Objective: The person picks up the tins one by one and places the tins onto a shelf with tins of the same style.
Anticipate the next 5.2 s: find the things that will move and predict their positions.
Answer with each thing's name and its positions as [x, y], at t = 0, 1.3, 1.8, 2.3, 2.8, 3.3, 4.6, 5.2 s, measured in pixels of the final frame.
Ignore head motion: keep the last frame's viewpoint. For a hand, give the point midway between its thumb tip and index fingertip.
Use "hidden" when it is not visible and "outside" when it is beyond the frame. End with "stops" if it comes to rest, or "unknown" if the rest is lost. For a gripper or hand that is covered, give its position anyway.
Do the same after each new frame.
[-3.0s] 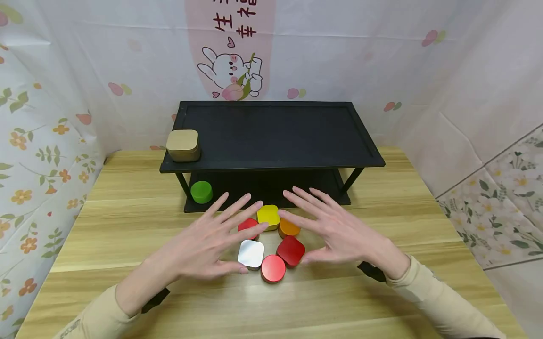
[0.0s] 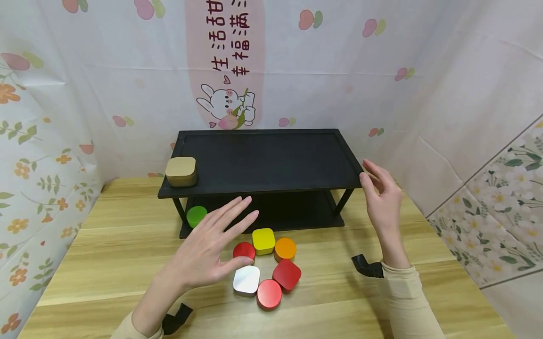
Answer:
left hand: [259, 238] [252, 259] [252, 271] [250, 276] [248, 280] [250, 284] stops

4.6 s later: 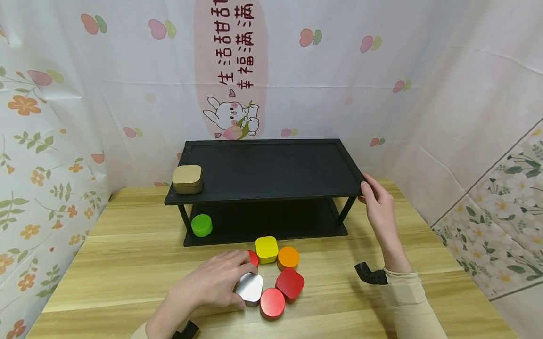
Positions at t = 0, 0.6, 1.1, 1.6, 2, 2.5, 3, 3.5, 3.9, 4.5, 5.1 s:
silver square tin: [249, 289] [249, 288] [246, 289] [244, 289] [241, 283] [240, 274] [239, 262] [237, 253] [236, 246] [236, 227] [237, 213]
left hand: [254, 292] [254, 291] [252, 292] [249, 291] [245, 285] [244, 278] [245, 266] [242, 256] [239, 249] [239, 231] [240, 216]

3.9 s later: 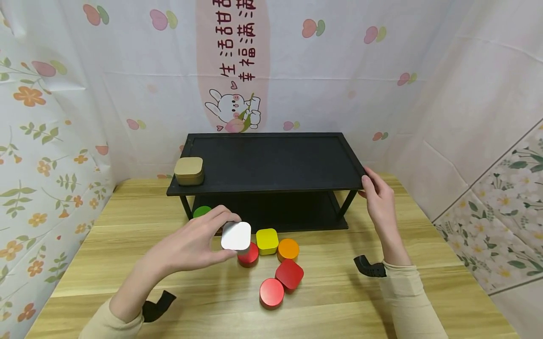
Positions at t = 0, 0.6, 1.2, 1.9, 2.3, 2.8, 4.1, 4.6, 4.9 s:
silver square tin: [237, 237] [237, 219] [238, 205] [240, 184] [241, 173] stops
left hand: [240, 241] [239, 223] [241, 209] [242, 186] [243, 174] [243, 170] [241, 168] stops

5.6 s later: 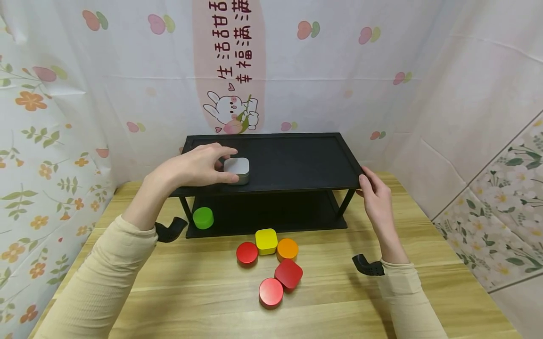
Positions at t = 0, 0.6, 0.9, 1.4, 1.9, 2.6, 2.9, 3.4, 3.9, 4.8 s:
left hand: [239, 165] [233, 159] [229, 163] [225, 189] [241, 213] [261, 231] [265, 232] [268, 233] [273, 235] [274, 243]

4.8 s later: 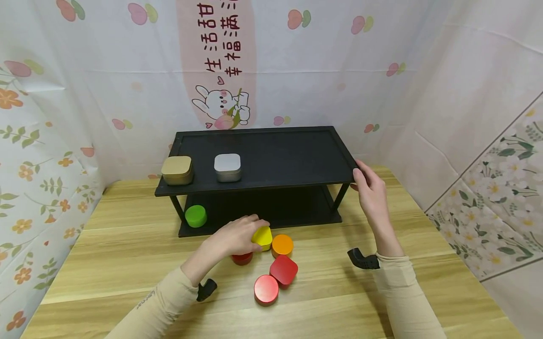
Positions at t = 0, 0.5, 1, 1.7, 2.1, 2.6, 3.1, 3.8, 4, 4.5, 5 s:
yellow square tin: [261, 238] [261, 236] [261, 233] [268, 228] [273, 219] [277, 200] [281, 179] [284, 168] [283, 166] stops
left hand: [268, 240] [267, 237] [267, 234] [274, 229] [278, 220] [283, 201] [288, 180] [289, 167] [289, 165] [286, 163] [285, 163]

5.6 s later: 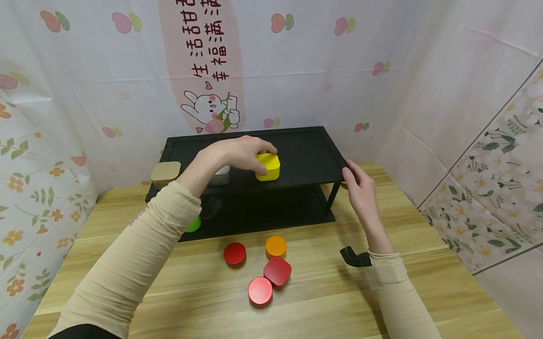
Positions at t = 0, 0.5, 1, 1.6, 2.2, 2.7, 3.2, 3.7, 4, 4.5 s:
left hand: [273, 163] [275, 160] [275, 159] [270, 161] [275, 197] [277, 226] [284, 247] [284, 258] [284, 265] [287, 271]

